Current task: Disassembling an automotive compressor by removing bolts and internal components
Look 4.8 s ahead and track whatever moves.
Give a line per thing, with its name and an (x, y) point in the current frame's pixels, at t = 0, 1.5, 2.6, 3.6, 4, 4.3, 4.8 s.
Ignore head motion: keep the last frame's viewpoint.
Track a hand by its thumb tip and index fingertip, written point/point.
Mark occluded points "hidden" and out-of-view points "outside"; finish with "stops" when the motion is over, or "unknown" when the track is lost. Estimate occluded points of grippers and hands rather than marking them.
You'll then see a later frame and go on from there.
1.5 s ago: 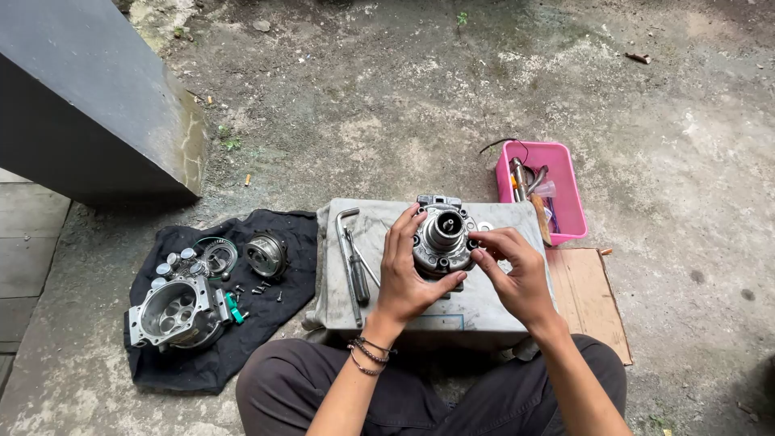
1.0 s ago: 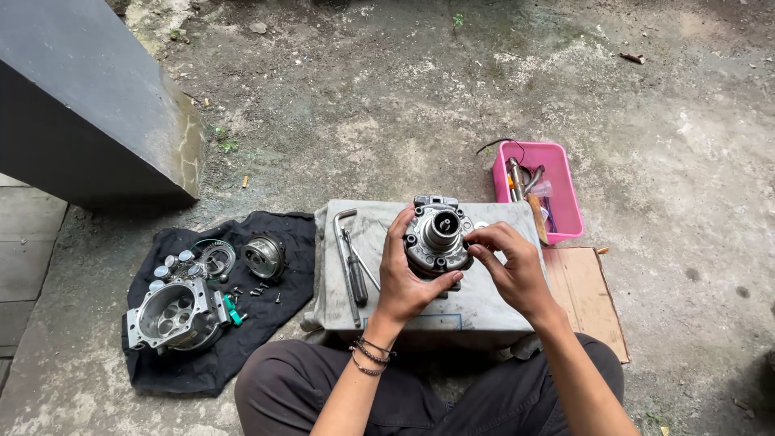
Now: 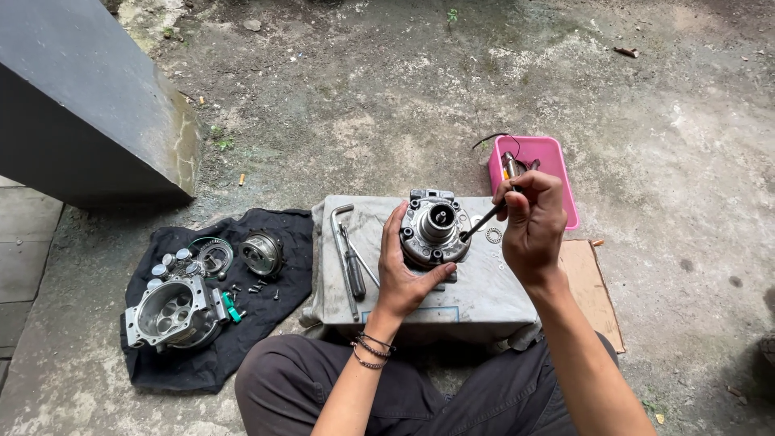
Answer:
long black bolt: (487, 218) (494, 252) (488, 267) stops
right hand: (510, 193)/(513, 182) (525, 267)/(525, 265) (499, 281)/(500, 278) (494, 278)/(504, 269) (466, 217)/(464, 197) (455, 211)/(452, 204) (460, 200)/(458, 193)

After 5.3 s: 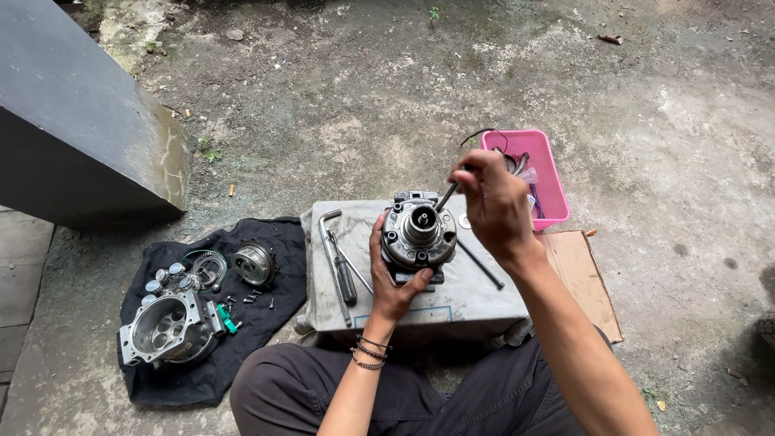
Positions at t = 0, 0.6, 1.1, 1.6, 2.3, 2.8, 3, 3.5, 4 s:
long black bolt: (451, 190) (521, 228) (499, 256) (489, 266) (484, 266) hidden hidden hidden hidden
long black bolt: (421, 256) (421, 256) (421, 256) (421, 256) (421, 256) (421, 256) (424, 257) (427, 252) (433, 244)
left hand: (437, 274)/(386, 216) (438, 277)/(387, 218) (439, 276)/(388, 218) (439, 275)/(388, 218) (433, 272)/(391, 219) (430, 268)/(383, 224) (434, 280)/(387, 225) (425, 283)/(385, 225) (423, 283)/(385, 226)
right hand: (456, 173)/(463, 165) (588, 221)/(576, 223) (532, 264)/(532, 264) (506, 283)/(511, 281) (493, 295)/(498, 290) (451, 273)/(454, 258) (420, 262)/(424, 248) (424, 252)/(430, 242) (435, 238)/(439, 227)

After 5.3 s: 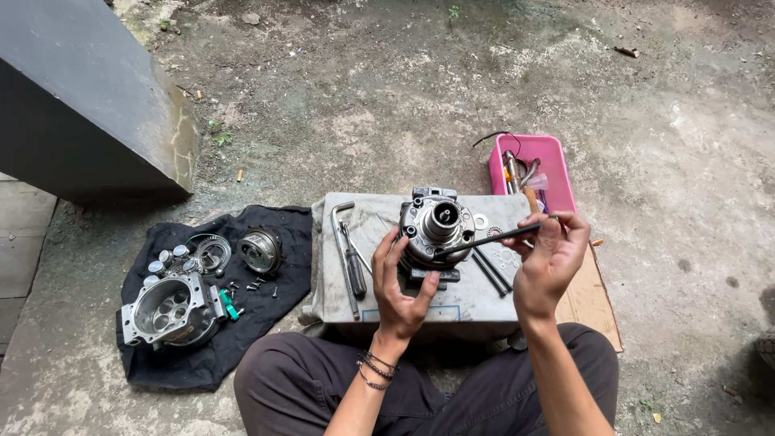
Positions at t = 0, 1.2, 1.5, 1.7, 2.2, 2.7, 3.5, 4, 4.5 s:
long black bolt: (488, 240) (488, 258) (494, 273) (491, 304) (504, 304) (514, 272) (503, 249) (492, 264) (494, 267)
left hand: (439, 273)/(409, 237) (445, 260)/(443, 254) (470, 285)/(463, 271) (506, 317)/(501, 304) (536, 333)/(537, 329) (525, 311)/(533, 320) (488, 313)/(492, 296) (399, 253)/(401, 236) (408, 238)/(417, 226)
right hand: (556, 216)/(556, 211) (554, 257)/(549, 253) (554, 270)/(541, 267) (534, 295)/(519, 286) (532, 331)/(515, 318) (522, 321)/(509, 311) (528, 283)/(522, 279) (509, 281)/(511, 276) (504, 283)/(508, 273)

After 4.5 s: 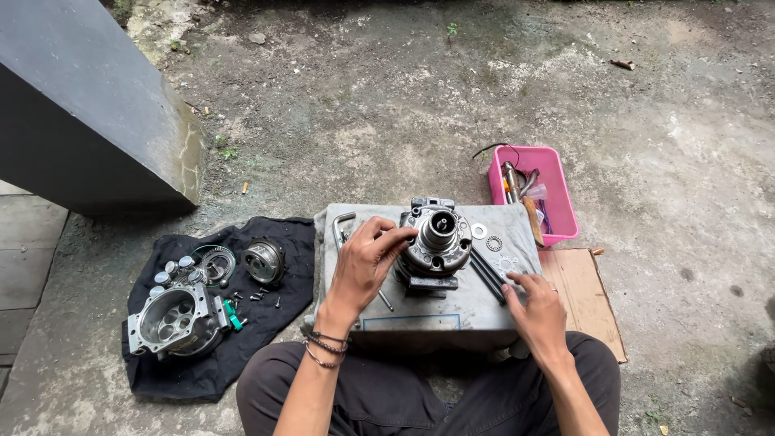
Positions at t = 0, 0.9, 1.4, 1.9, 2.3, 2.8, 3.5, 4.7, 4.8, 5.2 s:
long black bolt: (411, 236) (408, 229) (420, 219) (421, 217) (425, 214) (432, 208) (469, 237) (484, 341) (483, 338) (489, 330)
left hand: (407, 243)/(416, 231) (414, 221)/(415, 211) (399, 245)/(404, 230) (406, 247)/(408, 235) (406, 246)/(411, 237) (408, 245)/(412, 238) (452, 255)/(452, 246) (479, 349)/(480, 336) (478, 346)/(480, 334) (469, 331)/(467, 325)
right hand: (505, 288)/(509, 279) (406, 244)/(410, 234) (419, 214)/(421, 223) (420, 205)/(422, 216) (425, 204)/(424, 212) (435, 193)/(429, 206) (472, 232)/(460, 236) (487, 341)/(481, 336) (485, 341)/(483, 336) (507, 337)/(512, 329)

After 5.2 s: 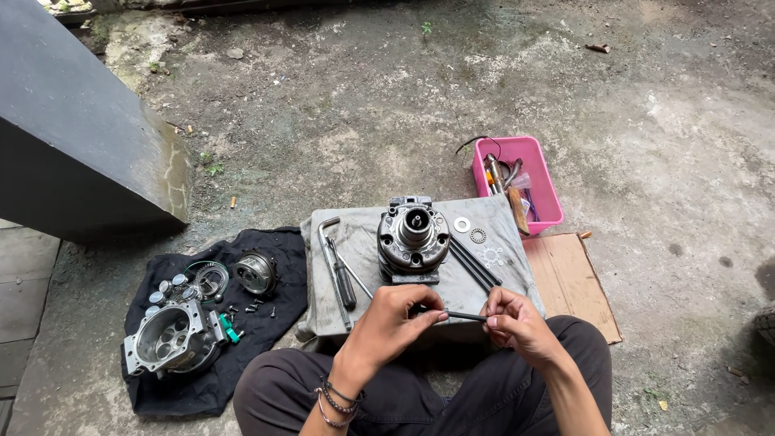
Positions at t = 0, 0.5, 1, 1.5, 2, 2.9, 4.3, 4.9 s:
long black bolt: (465, 316) (506, 263) (474, 257) (473, 258) (471, 264) stops
long black bolt: (392, 212) (392, 212) (392, 212) (392, 212) (392, 212) (385, 208) (380, 194) (398, 168)
left hand: (441, 318)/(439, 312) (410, 298)/(411, 282) (398, 291)/(399, 284) (388, 276)/(390, 274) (385, 230)/(375, 209) (403, 240)/(389, 206) (387, 214)/(390, 199) (386, 200)/(391, 189)
right hand: (487, 322)/(492, 314) (540, 291)/(543, 289) (488, 282)/(489, 280) (475, 291)/(475, 281) (474, 254)/(473, 247) (391, 206)/(399, 204) (378, 177)/(390, 172) (408, 139)/(412, 138)

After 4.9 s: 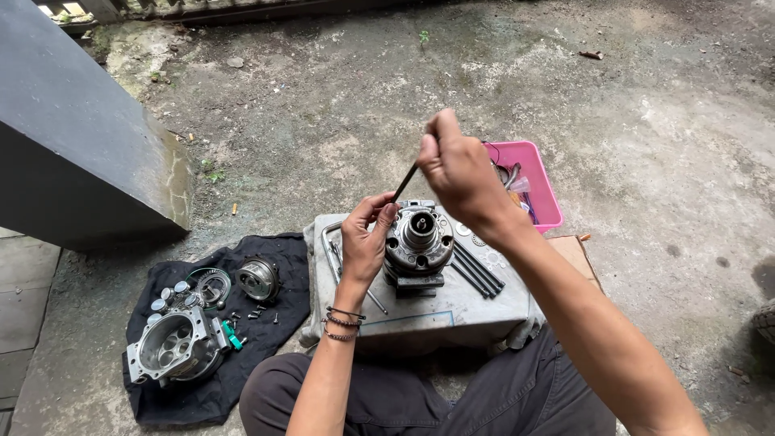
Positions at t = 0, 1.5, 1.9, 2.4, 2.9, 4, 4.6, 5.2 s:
long black bolt: (411, 173) (477, 263) (479, 264) (480, 264) (479, 263) (497, 273) stops
left hand: (397, 205)/(401, 194) (448, 238)/(433, 212) (449, 237)/(433, 217) (449, 237)/(432, 216) (449, 237)/(433, 214) (425, 239)/(412, 199) (381, 220)/(419, 207) (383, 218)/(418, 208)
right hand: (422, 144)/(424, 143) (479, 283)/(474, 276) (469, 289)/(466, 280) (468, 287)/(466, 281) (467, 288)/(464, 281) (415, 276)/(444, 207) (409, 276)/(441, 208) (409, 277)/(439, 208)

